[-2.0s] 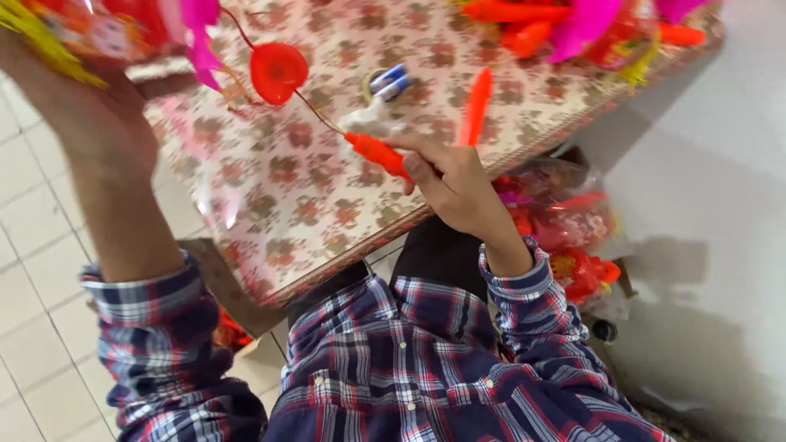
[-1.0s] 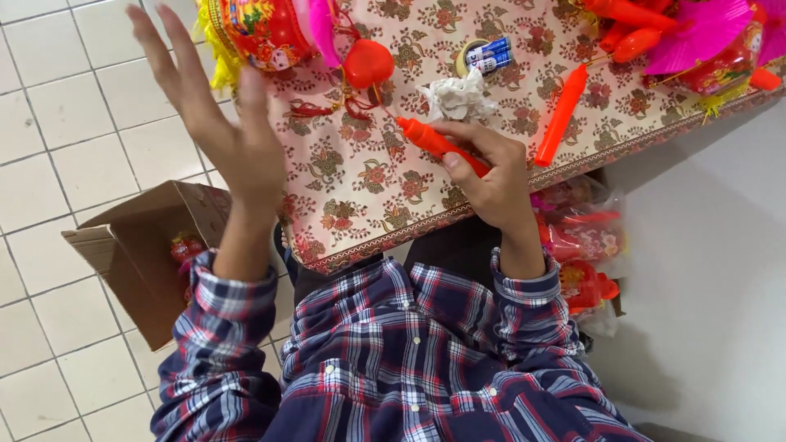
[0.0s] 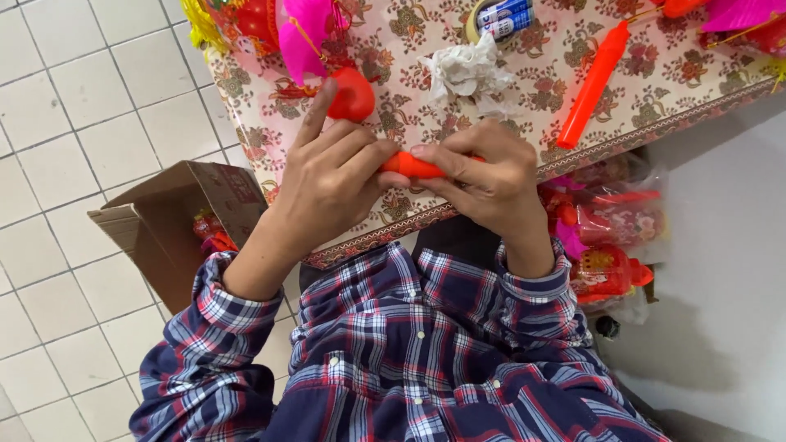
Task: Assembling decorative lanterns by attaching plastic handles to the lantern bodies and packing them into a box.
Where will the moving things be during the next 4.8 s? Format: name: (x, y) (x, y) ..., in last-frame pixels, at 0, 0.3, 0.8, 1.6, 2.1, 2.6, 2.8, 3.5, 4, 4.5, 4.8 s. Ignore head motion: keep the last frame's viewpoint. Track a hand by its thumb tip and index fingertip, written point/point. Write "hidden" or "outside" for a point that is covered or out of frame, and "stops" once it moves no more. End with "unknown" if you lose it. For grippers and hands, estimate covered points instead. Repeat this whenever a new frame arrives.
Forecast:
orange plastic handle tube: (436, 167) (431, 154) (430, 152) (434, 147) (435, 145) (431, 144) (428, 142) (433, 140) (442, 140) (454, 130) (449, 132)
orange handle cap: (392, 162) (385, 153) (382, 150) (383, 144) (382, 144) (380, 141) (380, 141) (384, 141) (384, 137) (385, 136) (387, 155)
left hand: (415, 176)/(392, 152) (407, 153)/(398, 134) (404, 150)/(393, 134) (390, 140)/(390, 124) (388, 139)/(388, 124) (390, 137)/(385, 123) (391, 137)/(383, 123) (396, 152)/(386, 120) (385, 146)/(387, 116) (386, 134)/(388, 121) (420, 159)/(404, 113)
right hand: (414, 176)/(419, 146) (425, 164)/(422, 135) (428, 155)/(428, 137) (418, 170)/(420, 125) (420, 167)/(423, 126) (422, 151)/(426, 129) (425, 149)/(424, 120) (433, 159)/(428, 116) (427, 150)/(445, 123) (473, 133)/(458, 113) (453, 143)/(456, 115)

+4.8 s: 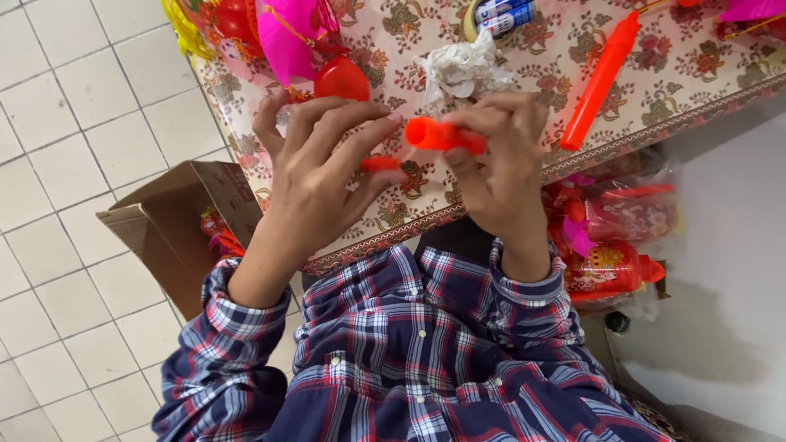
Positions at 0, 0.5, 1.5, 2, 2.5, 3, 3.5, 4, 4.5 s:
orange plastic handle tube: (445, 136) (414, 163) (391, 171) (388, 167) (385, 163) (388, 163) (386, 166) stops
blue and white battery: (501, 10) (501, 10) (490, 14) outside (440, 157) hidden hidden hidden hidden
blue and white battery: (505, 22) (505, 22) (505, 22) (505, 22) (505, 22) (505, 22) (499, 17) (457, 148) (408, 166)
left hand: (414, 167)/(396, 119) (431, 176)/(423, 143) (427, 183)/(396, 150) (420, 182)/(394, 144) (421, 176)/(389, 143) (413, 182)/(396, 142) (415, 185)/(396, 144) stops
right hand: (448, 148)/(452, 118) (558, 81)/(550, 62) (506, 16)/(510, 0) outside (454, 156)/(472, 153) (463, 123)/(462, 130) (505, 22)/(516, 4) (474, 153)/(509, 141) (406, 177)/(412, 162)

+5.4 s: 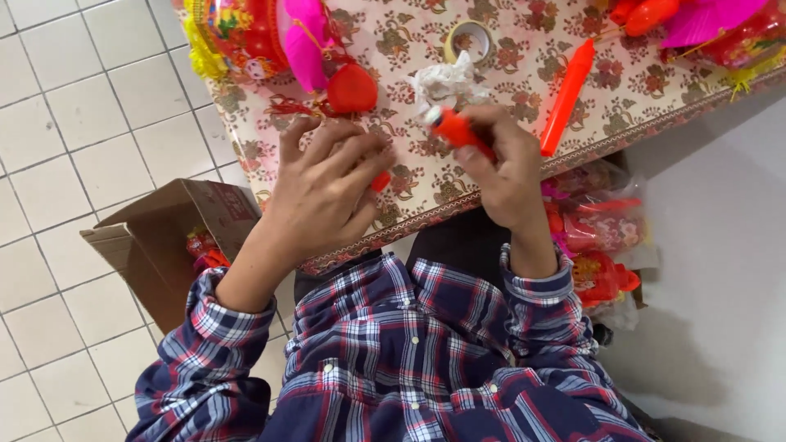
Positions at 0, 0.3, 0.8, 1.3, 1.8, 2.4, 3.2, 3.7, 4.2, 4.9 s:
orange plastic handle tube: (464, 134) (449, 159) (431, 161) (428, 161) (430, 161) (437, 168) (436, 163) (435, 157) (434, 158) (432, 152)
orange handle cap: (379, 179) (384, 161) (384, 164) (378, 161) (379, 163) (382, 166) (387, 166) (384, 161) (381, 162) (371, 154)
blue and white battery: (435, 117) (408, 161) hidden hidden hidden hidden hidden hidden hidden hidden
left hand: (370, 187)/(390, 164) (392, 168)/(387, 142) (395, 173)/(390, 142) (393, 169)/(382, 145) (389, 165)/(380, 151) (384, 163)/(380, 158) (383, 163)/(380, 168) (383, 163)/(374, 163) (384, 164)/(373, 161) (370, 154)/(369, 146)
right hand: (462, 149)/(458, 125) (449, 165)/(439, 148) (437, 163)/(430, 147) (433, 167)/(428, 149) (428, 169)/(423, 146) (435, 171)/(432, 146) (458, 145)/(442, 139) (463, 143)/(465, 135) (464, 139)/(463, 131) (426, 178)/(444, 141)

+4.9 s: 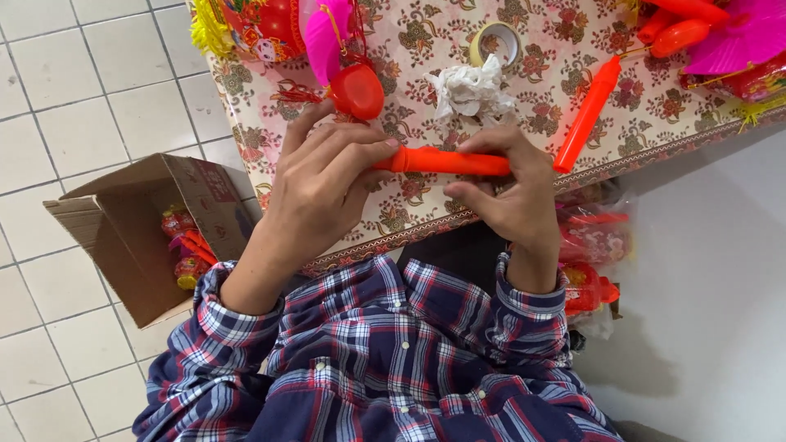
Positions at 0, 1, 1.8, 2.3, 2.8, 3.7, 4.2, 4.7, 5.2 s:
red lantern with pink top and yellow tassel: (267, 25) (267, 25) (267, 25) (267, 25) (381, 105) (391, 126) (391, 127) (391, 128) (307, 55)
orange plastic handle tube: (454, 162) (449, 180) (439, 215) (461, 187) (511, 156) (508, 162) (504, 159) (501, 162) (478, 149)
orange handle cap: (392, 158) (398, 171) (415, 209) (422, 165) (515, 91) (510, 110) (503, 111) (501, 114) (465, 103)
left hand: (390, 159)/(390, 150) (402, 171)/(400, 162) (411, 212)/(418, 206) (257, 80)/outside (343, 85)/(362, 77) (365, 118)/(378, 89) (366, 118)/(377, 92) (367, 123)/(376, 90) (346, 80)/(277, 17)
right hand: (444, 187)/(466, 150) (426, 191)/(442, 169) (445, 211)/(457, 227) (474, 170)/(443, 153) (515, 157)/(498, 125) (510, 155)/(482, 137) (508, 155)/(479, 135) (506, 169)/(480, 137) (488, 150)/(467, 122)

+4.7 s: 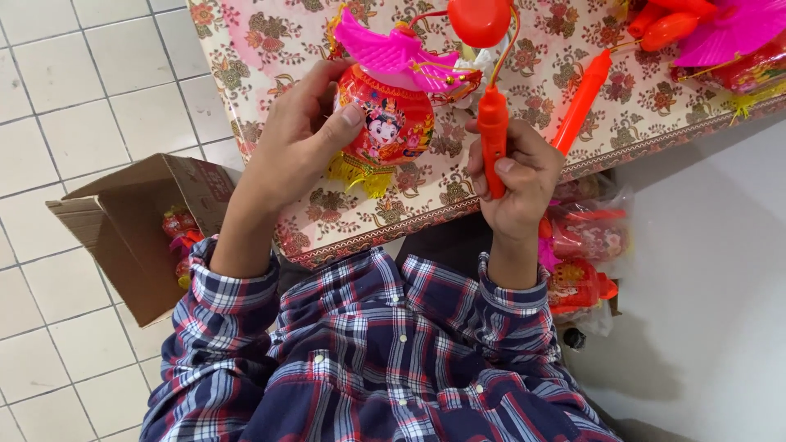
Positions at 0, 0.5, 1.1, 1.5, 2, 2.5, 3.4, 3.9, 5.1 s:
red lantern with pink top and yellow tassel: (384, 117) (302, 45) (275, 28) stops
orange plastic handle tube: (494, 152) (471, 139) (440, 169) (441, 184) (437, 174) (438, 175) (445, 175) stops
orange handle cap: (493, 104) (457, 93) (394, 153) (405, 177) (395, 171) stops
left hand: (360, 110)/(370, 81) (340, 70)/(273, 9) (409, 155)/(381, 92) (423, 180)/(397, 158) (404, 160)/(403, 147) (404, 154)/(401, 154) (405, 151)/(398, 153) (409, 161)/(394, 155) (406, 154)/(402, 153)
right hand: (498, 158)/(473, 128) (480, 139)/(460, 113) (439, 166)/(427, 147) (423, 179)/(421, 176) (439, 171)/(427, 165) (442, 172)/(431, 166) (425, 184)/(434, 158) stops

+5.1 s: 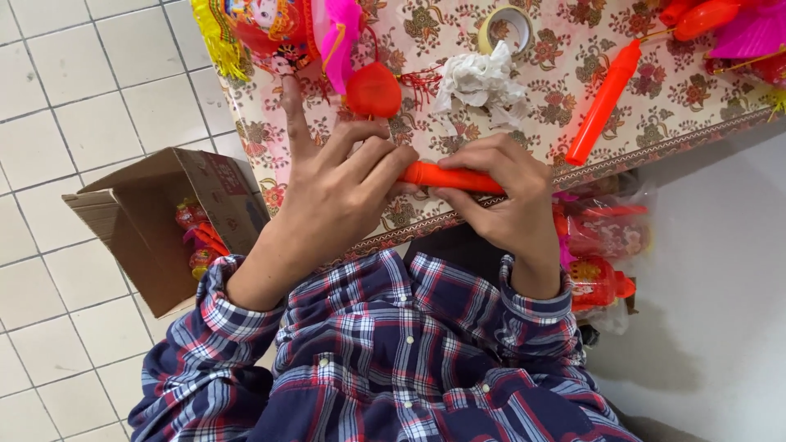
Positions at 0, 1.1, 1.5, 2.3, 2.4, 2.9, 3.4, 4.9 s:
orange plastic handle tube: (459, 179) (469, 178) (455, 176) (434, 166) (432, 160) (415, 160) (390, 157) (409, 187)
orange handle cap: (408, 173) (395, 176) (397, 197) (397, 197) (397, 197) (397, 197) hidden hidden
blue and white battery: hidden (422, 175) (434, 173) (587, 43) (542, 43) (510, 31) stops
left hand: (413, 155)/(409, 155) (415, 188)/(393, 166) (440, 199)/(427, 148) (428, 175)/(428, 128) (428, 176)/(421, 127) (395, 134)/(416, 139) (418, 149)/(418, 153) (411, 200)/(408, 178)
right hand: (431, 186)/(446, 163) (441, 188)/(454, 163) (445, 189)/(450, 161) (578, 68)/(595, 42) (531, 59)/(550, 33) (476, 156)/(423, 134) (457, 154)/(422, 139) (381, 211)/(388, 157)

